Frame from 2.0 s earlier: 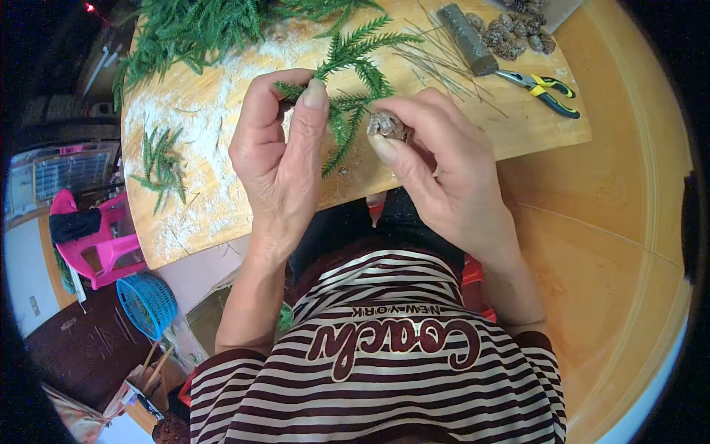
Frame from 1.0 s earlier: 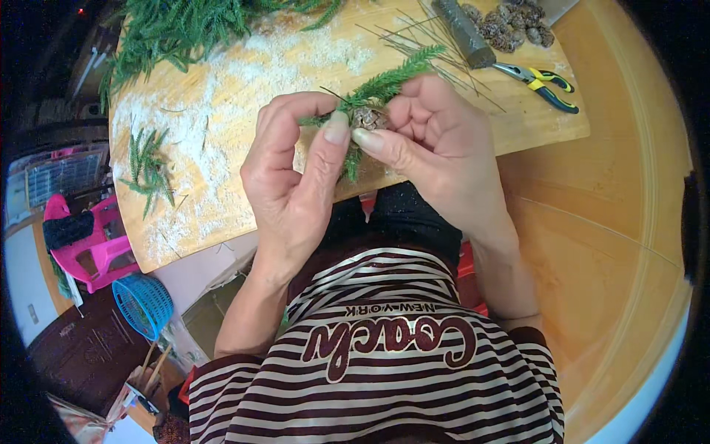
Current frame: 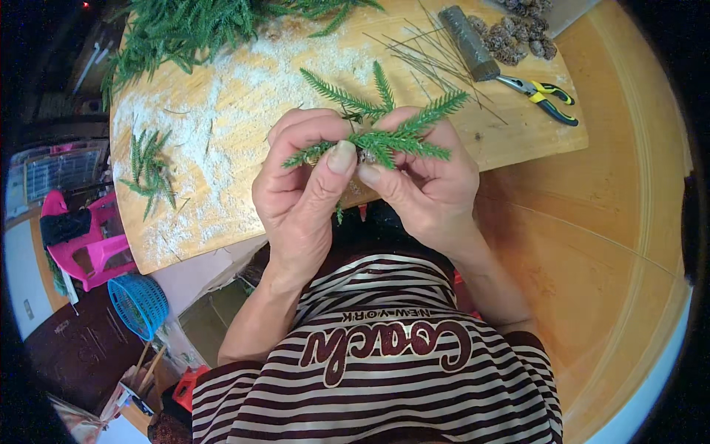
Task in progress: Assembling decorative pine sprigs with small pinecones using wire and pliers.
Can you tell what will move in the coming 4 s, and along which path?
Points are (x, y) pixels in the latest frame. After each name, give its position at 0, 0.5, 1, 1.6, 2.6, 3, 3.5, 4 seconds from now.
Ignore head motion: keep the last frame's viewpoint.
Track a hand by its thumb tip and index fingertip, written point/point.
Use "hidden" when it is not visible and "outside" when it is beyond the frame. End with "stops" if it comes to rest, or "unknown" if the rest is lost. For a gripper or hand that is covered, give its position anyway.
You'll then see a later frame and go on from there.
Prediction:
green pine sprig with wire: (368, 138) (375, 138) (378, 134) (382, 149) (351, 187) (353, 168) (342, 171) (347, 186)
small brown pinecone: (368, 157) (370, 159) (375, 155) (369, 161) (335, 191) (347, 178) (342, 185) (338, 192)
left hand: (353, 157)/(348, 131) (358, 161)/(349, 135) (365, 153)/(355, 131) (368, 152)/(364, 139) (346, 156)/(359, 149) (349, 165)/(350, 146) (341, 181)/(337, 158) (337, 182)/(342, 158)
right hand: (370, 171)/(375, 128) (363, 171)/(372, 126) (363, 172)/(378, 123) (399, 130)/(394, 126) (368, 177)/(366, 170) (368, 162)/(372, 144) (358, 169)/(361, 149) (390, 175)/(371, 152)

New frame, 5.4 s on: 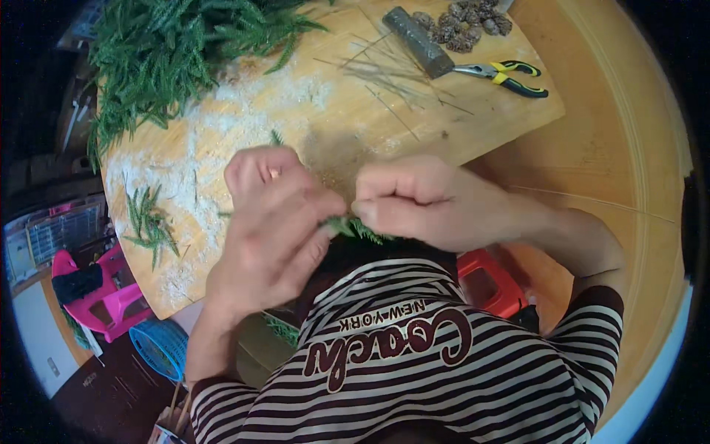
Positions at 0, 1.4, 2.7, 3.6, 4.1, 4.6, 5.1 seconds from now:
green pine sprig with wire: (349, 225) (307, 181) (339, 177) (326, 169) (320, 179) (318, 189) (316, 185)
small brown pinecone: hidden (297, 194) (327, 188) (317, 179) (310, 188) (306, 198) (301, 203)
yellow and black needle-nose pliers: (497, 72) (493, 71) (496, 79) (534, 79) (416, 161) (406, 177) (401, 168)
left hand: (336, 225)/(329, 206) (290, 176)/(291, 162) (321, 156)/(326, 145) (305, 150)/(310, 140) (299, 162)/(304, 150) (297, 166)/(303, 154) (291, 159)/(299, 158)
right hand: (372, 231)/(381, 223) (494, 68)/(496, 61) (522, 89)/(513, 72) (536, 139)/(517, 84) (448, 212)/(438, 187) (440, 218)/(417, 190) (432, 206)/(422, 185)

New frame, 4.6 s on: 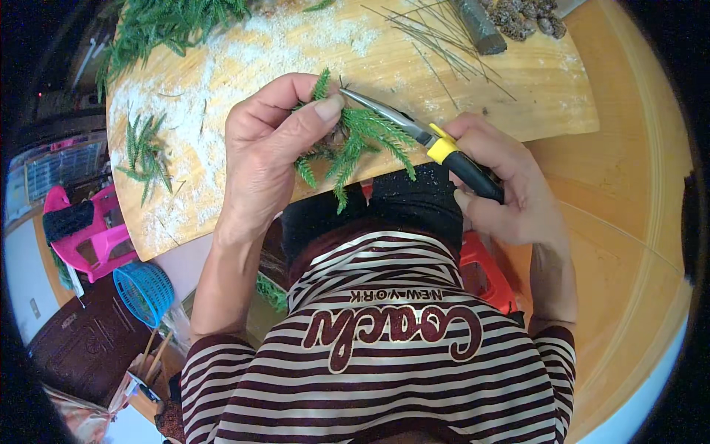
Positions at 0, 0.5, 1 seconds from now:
green pine sprig with wire: (348, 131) (345, 128) (340, 143)
small brown pinecone: (332, 139) (324, 144) (319, 151)
left hand: (331, 100)/(339, 90) (323, 94)/(332, 95) (312, 109)/(324, 102)
right hand: (468, 196)/(451, 160) (460, 181)/(457, 156) (476, 196)/(459, 168)

